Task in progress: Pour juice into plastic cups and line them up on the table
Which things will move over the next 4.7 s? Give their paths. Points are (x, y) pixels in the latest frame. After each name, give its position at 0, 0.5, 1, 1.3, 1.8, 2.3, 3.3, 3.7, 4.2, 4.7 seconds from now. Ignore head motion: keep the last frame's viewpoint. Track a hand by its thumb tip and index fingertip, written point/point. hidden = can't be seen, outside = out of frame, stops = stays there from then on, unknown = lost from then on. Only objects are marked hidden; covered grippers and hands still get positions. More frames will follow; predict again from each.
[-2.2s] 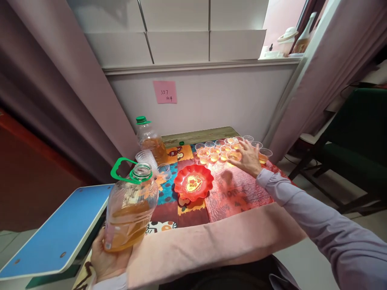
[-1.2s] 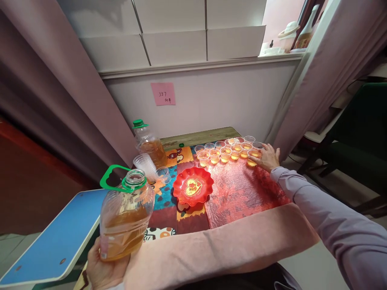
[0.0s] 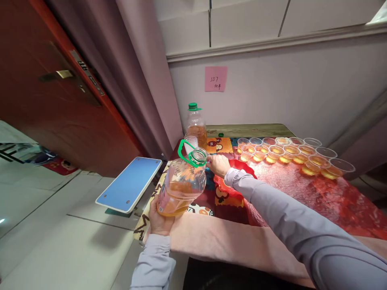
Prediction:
open juice bottle with green handle and pink label: (182, 184) (183, 184) (185, 185) (185, 185) (191, 182) (193, 181) (194, 176) stops
clear plastic cup: (209, 162) (234, 169) stops
right hand: (206, 163)/(208, 162) (237, 171)/(241, 170) (241, 177)/(245, 162) (213, 189)/(216, 168) (218, 173)/(219, 167) (223, 167)/(219, 165) stops

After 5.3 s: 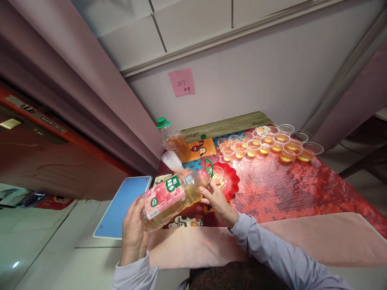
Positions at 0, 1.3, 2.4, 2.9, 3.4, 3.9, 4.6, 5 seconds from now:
open juice bottle with green handle and pink label: (175, 198) (174, 199) (175, 199) (175, 199) (179, 194) (170, 201) stops
left hand: (146, 197)/(145, 194) (145, 198)/(144, 195) (145, 198)/(144, 196) (147, 198)/(147, 196) (154, 199)/(159, 194) (149, 208)/(160, 199) (149, 207)/(157, 199) (149, 208)/(155, 199)
right hand: (198, 186)/(197, 180) (198, 186)/(197, 179) (198, 186)/(198, 180) (199, 186)/(198, 181) (195, 186)/(198, 178) (183, 206)/(182, 182) (211, 179)/(215, 167) (212, 177)/(217, 165)

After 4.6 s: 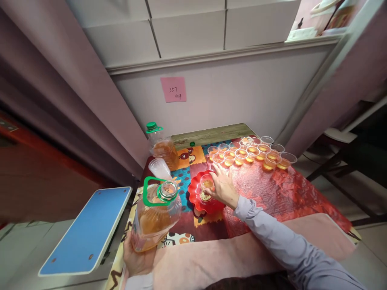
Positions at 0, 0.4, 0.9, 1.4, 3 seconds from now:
clear plastic cup: (207, 185) (210, 182) (253, 163) (257, 162) (260, 165)
right hand: (204, 189)/(207, 176) (205, 186)/(210, 173) (247, 163)/(255, 158) (252, 162)/(260, 158) (164, 173)/(168, 173)

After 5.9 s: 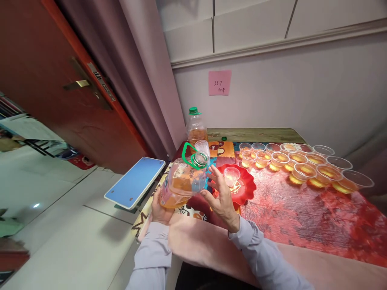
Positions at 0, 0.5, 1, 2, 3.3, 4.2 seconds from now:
open juice bottle with green handle and pink label: (183, 182) (191, 183) (188, 184) (187, 186) (190, 183) (190, 182)
left hand: (160, 187)/(168, 179) (164, 185)/(171, 180) (161, 182)/(162, 179) (159, 180)/(160, 178) (162, 175)/(164, 175) (164, 174)/(163, 174)
right hand: (201, 190)/(210, 166) (208, 191)/(216, 168) (211, 186)/(214, 172) (212, 185)/(213, 177) (216, 183)/(215, 173) (216, 182)/(215, 174)

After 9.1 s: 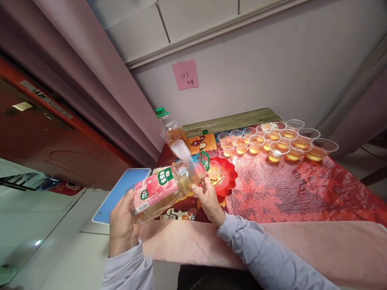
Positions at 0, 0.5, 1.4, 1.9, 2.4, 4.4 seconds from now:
open juice bottle with green handle and pink label: (166, 190) (166, 192) (158, 193) (158, 193) (156, 194) hidden
clear plastic cup: (213, 170) (213, 170) (209, 173) (210, 170) (228, 159) (249, 159)
left hand: (137, 189)/(138, 189) (141, 199)/(143, 195) (137, 206)/(146, 195) stops
right hand: (191, 184)/(193, 175) (187, 195)/(192, 177) (204, 175)/(209, 160) (206, 174)/(213, 163) (223, 162)/(232, 153) (177, 151)/(178, 154)

